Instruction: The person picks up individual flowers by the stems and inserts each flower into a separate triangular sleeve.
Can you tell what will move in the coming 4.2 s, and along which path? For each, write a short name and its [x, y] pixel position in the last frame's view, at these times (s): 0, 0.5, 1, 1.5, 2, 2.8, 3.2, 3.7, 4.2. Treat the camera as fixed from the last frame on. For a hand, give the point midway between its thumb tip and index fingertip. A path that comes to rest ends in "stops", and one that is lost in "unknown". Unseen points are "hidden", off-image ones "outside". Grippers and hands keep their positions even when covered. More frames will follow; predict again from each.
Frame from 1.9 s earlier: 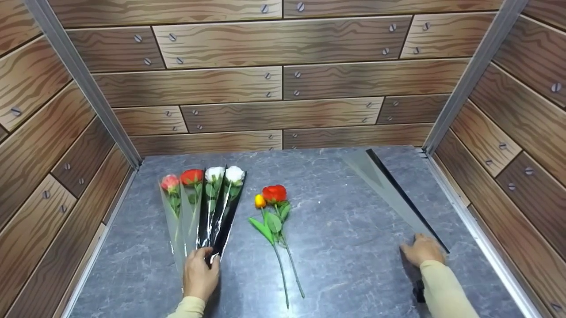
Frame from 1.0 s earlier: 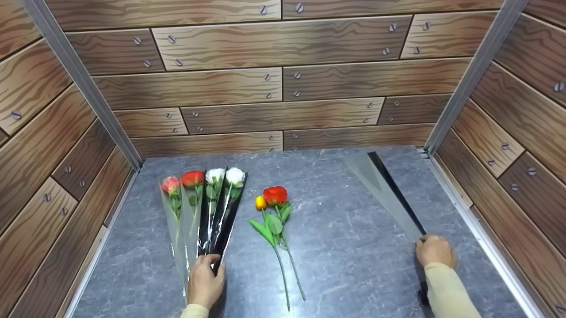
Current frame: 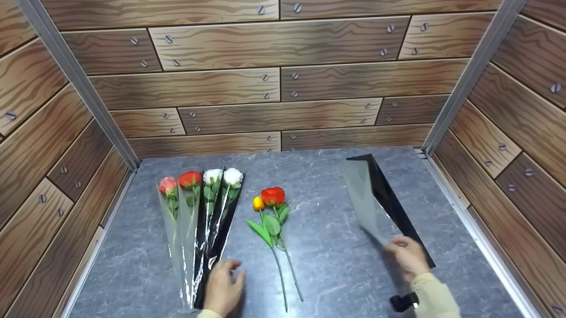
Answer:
clear frosted triangular sleeve: [363, 199] [325, 211] [320, 223] [315, 253] [325, 246] [321, 249] [322, 250] [318, 258] [296, 268]
left hand: [252, 268] [302, 268] [306, 279] [278, 299] [246, 283] [229, 271] [232, 275] [240, 267] [287, 269]
right hand: [391, 246] [325, 252] [321, 249] [359, 227] [393, 222] [389, 239] [396, 236] [390, 234] [355, 246]

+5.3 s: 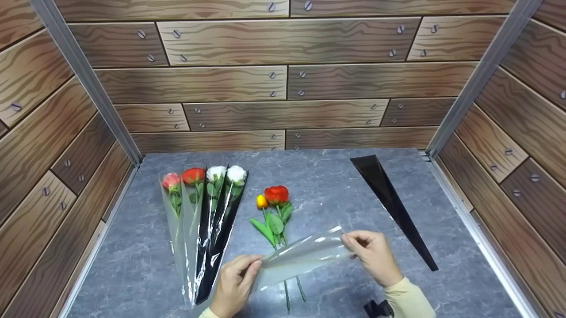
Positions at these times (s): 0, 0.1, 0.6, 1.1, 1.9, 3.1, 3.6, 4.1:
clear frosted triangular sleeve: [287, 263] [285, 262] [263, 236] [254, 229] [255, 230] [276, 239] [283, 247] [287, 258]
yellow tulip: [272, 239] [272, 239] [272, 239] [273, 242] [272, 255] [314, 231] [360, 205] [380, 189]
left hand: [271, 261] [268, 259] [251, 246] [242, 243] [242, 243] [260, 250] [266, 254] [272, 259]
right hand: [348, 241] [345, 239] [302, 255] [290, 263] [291, 263] [327, 243] [363, 218] [380, 201]

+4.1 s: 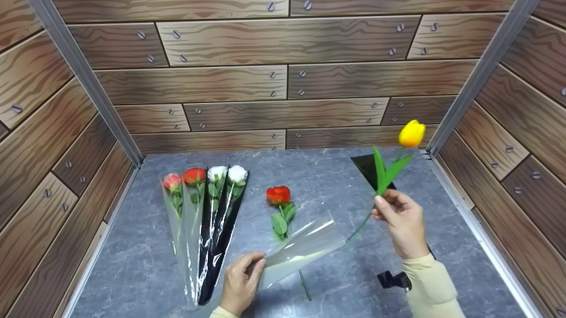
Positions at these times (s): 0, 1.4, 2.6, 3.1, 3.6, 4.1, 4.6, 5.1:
clear frosted triangular sleeve: [289, 257] [293, 258] [296, 253] [304, 256] [311, 259] [311, 254] [311, 247] [319, 228]
yellow tulip: [382, 187] [373, 196] [332, 212] [330, 215] [335, 218] [333, 211] [340, 204] [346, 198]
left hand: [274, 259] [277, 259] [286, 265] [301, 265] [314, 263] [313, 255] [318, 236] [329, 221]
right hand: [382, 200] [367, 207] [345, 221] [324, 225] [323, 221] [333, 220] [339, 211] [344, 203]

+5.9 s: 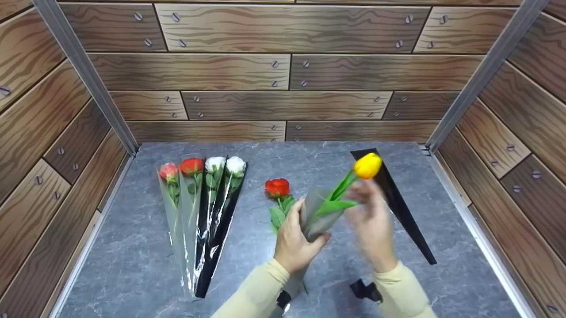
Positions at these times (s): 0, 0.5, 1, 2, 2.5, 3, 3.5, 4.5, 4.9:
clear frosted triangular sleeve: [314, 228] [317, 227] [315, 230] [316, 233] [314, 236] [314, 236] [314, 238] stops
yellow tulip: [322, 212] [317, 222] [316, 230] [319, 231] stops
left hand: [325, 219] [326, 222] [331, 223] [333, 230] [337, 235] [338, 233] [342, 233] [345, 231] [336, 228]
right hand: [359, 193] [375, 188] [358, 203] [363, 207] [351, 213] [349, 213] [344, 219] [351, 211] [358, 211]

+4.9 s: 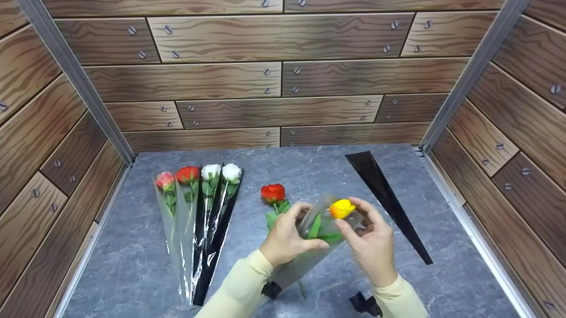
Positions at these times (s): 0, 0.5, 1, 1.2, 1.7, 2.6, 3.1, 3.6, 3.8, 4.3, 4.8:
clear frosted triangular sleeve: [311, 242] [313, 236] [318, 230] [320, 223] [317, 227] [343, 221] [330, 226] [320, 223] [287, 202] [229, 221] [236, 223]
yellow tulip: [313, 236] [315, 236] [319, 231] [322, 227] [317, 231] [348, 225] [334, 231] [323, 228] [293, 204] [236, 208] [241, 212]
left hand: [330, 230] [309, 231] [318, 220] [317, 218] [312, 218] [305, 264] [293, 271] [286, 265] [274, 257] [237, 254] [238, 247]
right hand: [350, 213] [365, 208] [375, 203] [387, 199] [387, 209] [424, 193] [403, 193] [398, 188] [398, 190] [384, 209] [373, 231]

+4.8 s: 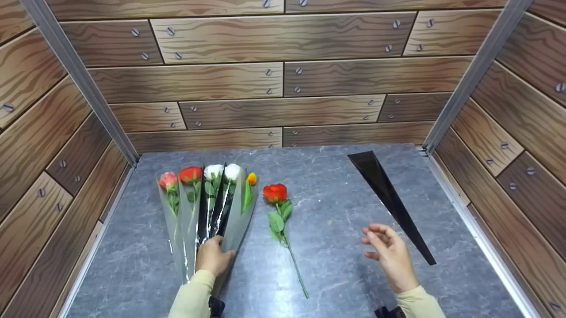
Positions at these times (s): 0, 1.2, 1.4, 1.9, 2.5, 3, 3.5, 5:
black triangular sleeve: [387, 196] [390, 197] [389, 197] [385, 199] [353, 220] [349, 227] [339, 251] [330, 258]
left hand: [240, 246] [229, 251] [233, 252] [259, 263] [332, 270] [325, 263] [278, 265] [239, 272]
right hand: [375, 231] [427, 242] [423, 245] [408, 255] [340, 256] [335, 247] [367, 240] [391, 247]

